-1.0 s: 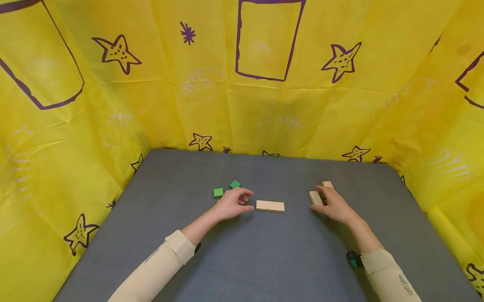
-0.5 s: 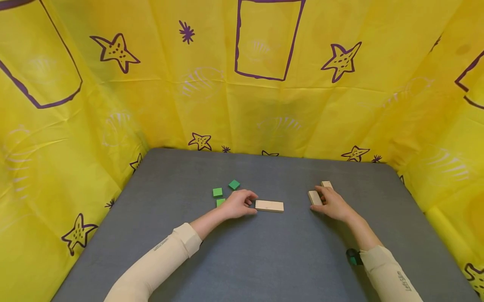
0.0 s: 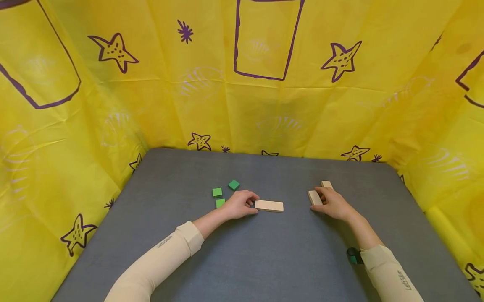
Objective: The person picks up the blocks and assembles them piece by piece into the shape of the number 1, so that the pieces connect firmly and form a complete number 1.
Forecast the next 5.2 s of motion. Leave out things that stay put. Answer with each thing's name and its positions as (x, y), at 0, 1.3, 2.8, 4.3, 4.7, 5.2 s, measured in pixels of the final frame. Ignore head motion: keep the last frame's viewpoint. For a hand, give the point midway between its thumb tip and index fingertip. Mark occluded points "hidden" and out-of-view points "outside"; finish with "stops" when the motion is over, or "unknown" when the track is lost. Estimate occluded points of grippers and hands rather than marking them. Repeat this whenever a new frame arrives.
light wooden rectangular block: (269, 206) (268, 208) (270, 228) (266, 247) stops
left hand: (256, 208) (255, 209) (254, 231) (250, 249) stops

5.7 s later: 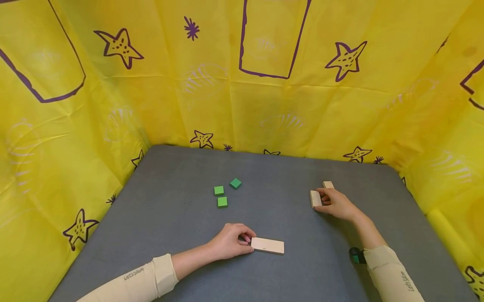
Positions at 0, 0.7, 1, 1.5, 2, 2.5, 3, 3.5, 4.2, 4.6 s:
light wooden rectangular block: (315, 199) (313, 199) (311, 200) (304, 201) (295, 203) (287, 209) (279, 217) (273, 222) (269, 226) (269, 227)
right hand: (314, 200) (314, 201) (311, 203) (304, 205) (296, 207) (286, 213) (277, 221) (271, 227) (267, 231) (266, 232)

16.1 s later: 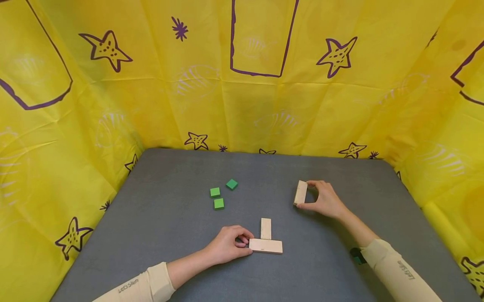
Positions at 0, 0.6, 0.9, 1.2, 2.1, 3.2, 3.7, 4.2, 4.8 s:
light wooden rectangular block: (300, 193) (287, 196) (281, 198) (276, 201) (270, 203) (267, 204) stops
right hand: (302, 196) (288, 199) (281, 201) (276, 203) (269, 206) (266, 206) stops

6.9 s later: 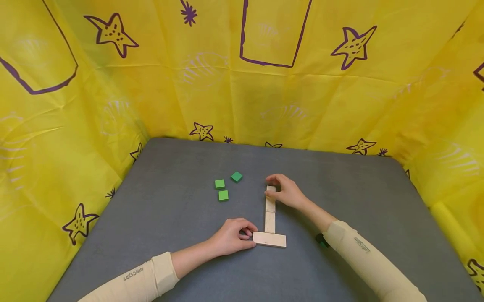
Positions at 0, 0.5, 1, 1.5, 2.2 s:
right hand: (264, 188) (254, 182) (245, 179) (238, 179) (234, 179)

